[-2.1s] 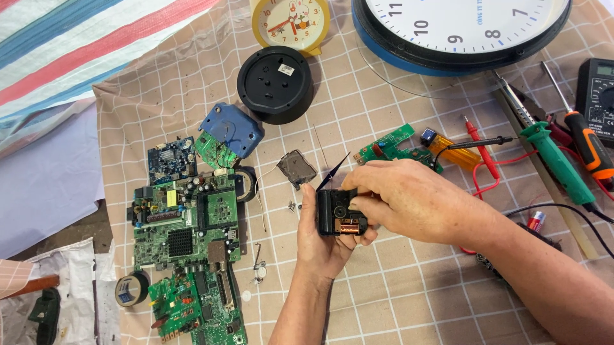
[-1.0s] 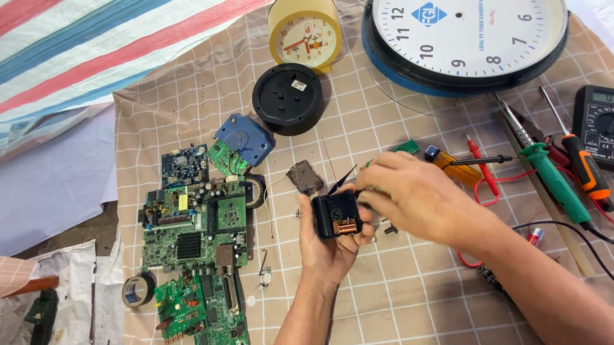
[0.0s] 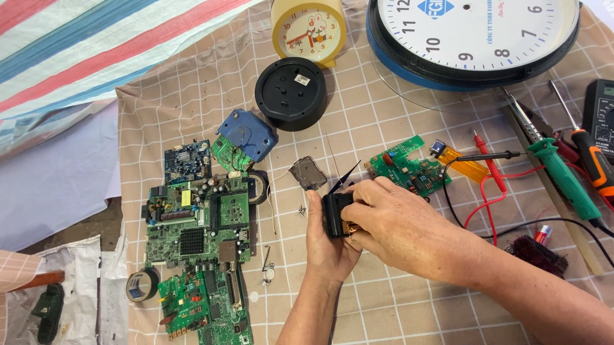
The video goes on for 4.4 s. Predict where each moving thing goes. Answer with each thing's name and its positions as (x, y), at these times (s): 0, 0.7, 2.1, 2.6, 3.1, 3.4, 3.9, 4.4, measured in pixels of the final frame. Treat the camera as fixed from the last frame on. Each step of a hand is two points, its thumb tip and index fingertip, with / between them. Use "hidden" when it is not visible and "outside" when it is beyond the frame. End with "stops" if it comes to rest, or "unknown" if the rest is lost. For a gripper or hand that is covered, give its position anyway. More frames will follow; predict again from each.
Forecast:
left hand: (309, 193)/(354, 190) (312, 193)/(356, 191) (315, 192)/(359, 192) (319, 192)/(360, 197) (319, 191)/(362, 194) (317, 192)/(365, 191) (315, 192)/(364, 198) (314, 193)/(367, 190)
right hand: (350, 232)/(349, 225) (348, 231)/(359, 237) (348, 232)/(358, 236) (359, 231)/(366, 237) (354, 234)/(357, 234) (352, 233)/(356, 237) (358, 224)/(350, 222) (362, 229)/(371, 237)

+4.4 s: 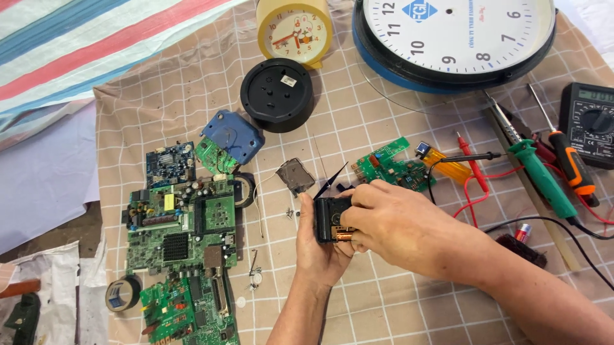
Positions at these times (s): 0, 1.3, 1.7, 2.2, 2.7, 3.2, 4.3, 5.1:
black clock movement with copper coil: (335, 219) (316, 215) (326, 218) (332, 220) (333, 218) (334, 219) stops
small dark plastic cover plate: (344, 187) (347, 193) (350, 191) (361, 180) hidden hidden (348, 200) (349, 202)
left hand: (302, 196)/(355, 192) (280, 196)/(334, 189) (290, 195)/(346, 193) (296, 196)/(346, 197) (298, 194)/(351, 195) (302, 195)/(356, 195) (302, 197)/(359, 205) (304, 196)/(362, 204)
right hand: (351, 231)/(360, 239) (361, 204)/(344, 187) (362, 202)/(354, 192) (353, 193)/(328, 177) (346, 239)/(346, 248) (354, 239)/(354, 246) (356, 205)/(334, 203) (374, 194)/(349, 198)

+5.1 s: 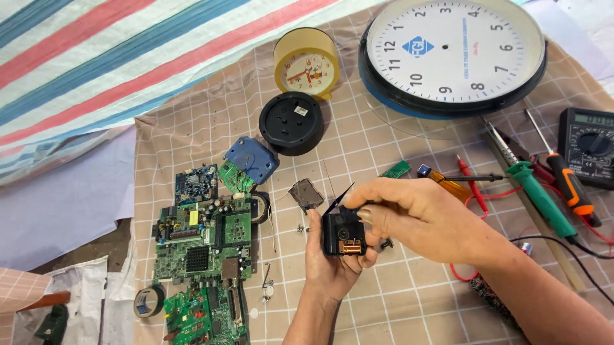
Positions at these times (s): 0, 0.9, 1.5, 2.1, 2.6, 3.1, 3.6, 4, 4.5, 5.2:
black clock movement with copper coil: (343, 234) (348, 220) (356, 220) (362, 222) (361, 223) (362, 225) (361, 225) (362, 225) (363, 226) (356, 218)
small dark plastic cover plate: (349, 216) (369, 186) (357, 208) (364, 206) (362, 215) (360, 211) (357, 212) (359, 215) (362, 219) (361, 199)
left hand: (311, 212)/(364, 219) (316, 196)/(368, 200) (326, 195)/(380, 211) (332, 194)/(390, 214) (332, 194)/(388, 214) (334, 194)/(386, 213) (334, 194)/(387, 215) (336, 194)/(389, 219) (336, 194)/(387, 222) (322, 195)/(380, 211)
right hand: (369, 208)/(348, 212) (381, 186)/(365, 181) (374, 208)/(359, 196) (377, 206)/(364, 201) (374, 210)/(368, 207) (370, 203)/(355, 203) (363, 209)/(348, 207) (367, 212)/(353, 206) (372, 210)/(351, 210) (379, 198)/(368, 195)

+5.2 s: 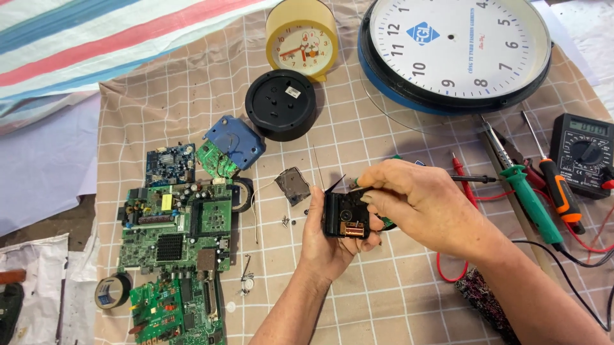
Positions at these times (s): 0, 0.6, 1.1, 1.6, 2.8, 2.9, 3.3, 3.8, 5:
small dark plastic cover plate: (356, 196) (366, 200) (374, 203) (349, 207) (347, 214) (351, 217) (359, 222) (359, 220) (354, 214)
left hand: (312, 188)/(373, 209) (306, 188)/(364, 196) (306, 186)/(364, 190) (308, 190)/(359, 198) (318, 188)/(368, 198) (318, 187)/(372, 208) (325, 189)/(373, 203) (324, 189)/(368, 211) (311, 189)/(358, 197)
right hand: (376, 198)/(364, 193) (391, 203)/(353, 190) (388, 203)/(388, 207) (372, 209)/(338, 196) (366, 212)/(341, 205) (362, 232)/(342, 212) (361, 248)/(337, 210) (359, 242)/(339, 210) (352, 232)/(335, 193)

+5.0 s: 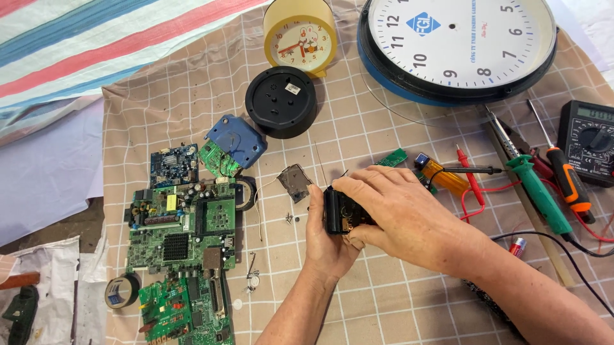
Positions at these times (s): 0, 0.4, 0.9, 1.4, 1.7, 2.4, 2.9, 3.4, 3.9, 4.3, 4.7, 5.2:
small dark plastic cover plate: (354, 210) (355, 211) (355, 216) (360, 209) hidden hidden hidden hidden hidden hidden (363, 219) (364, 218)
left hand: (311, 186)/(359, 193) (312, 187)/(360, 197) (317, 186)/(365, 187) (316, 186)/(373, 207) (321, 188)/(361, 194) (322, 188)/(365, 191) (322, 188)/(364, 192) (323, 188)/(368, 187) (321, 189)/(370, 194) stops
right hand: (353, 228)/(335, 189) (359, 230)/(336, 191) (347, 234)/(332, 194) (363, 228)/(345, 196) (353, 236)/(337, 208) (353, 240)/(333, 201) (354, 236)/(343, 211) (359, 246)/(338, 203) (358, 239)/(347, 211) (354, 229)/(344, 217) (364, 229)/(341, 213) (361, 235)/(343, 213)

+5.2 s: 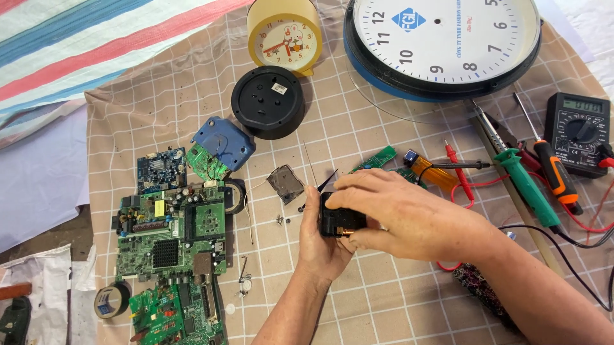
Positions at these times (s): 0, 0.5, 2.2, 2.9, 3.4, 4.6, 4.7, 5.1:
black clock movement with copper coil: (342, 215) (335, 214) (311, 212) stops
small dark plastic cover plate: (353, 218) hidden (364, 211) hidden hidden hidden hidden hidden
left hand: (308, 188)/(357, 192) (307, 188)/(352, 192) (275, 192)/(331, 187) (279, 191)/(324, 187) (286, 190)/(326, 192) (285, 186)/(337, 187) stops
right hand: (350, 235)/(331, 214) (341, 223)/(332, 214) outside/(509, 341) (317, 234)/(313, 217) (317, 230)/(315, 226) (314, 230)/(315, 235) (314, 228)/(318, 239) (313, 235)/(311, 233)

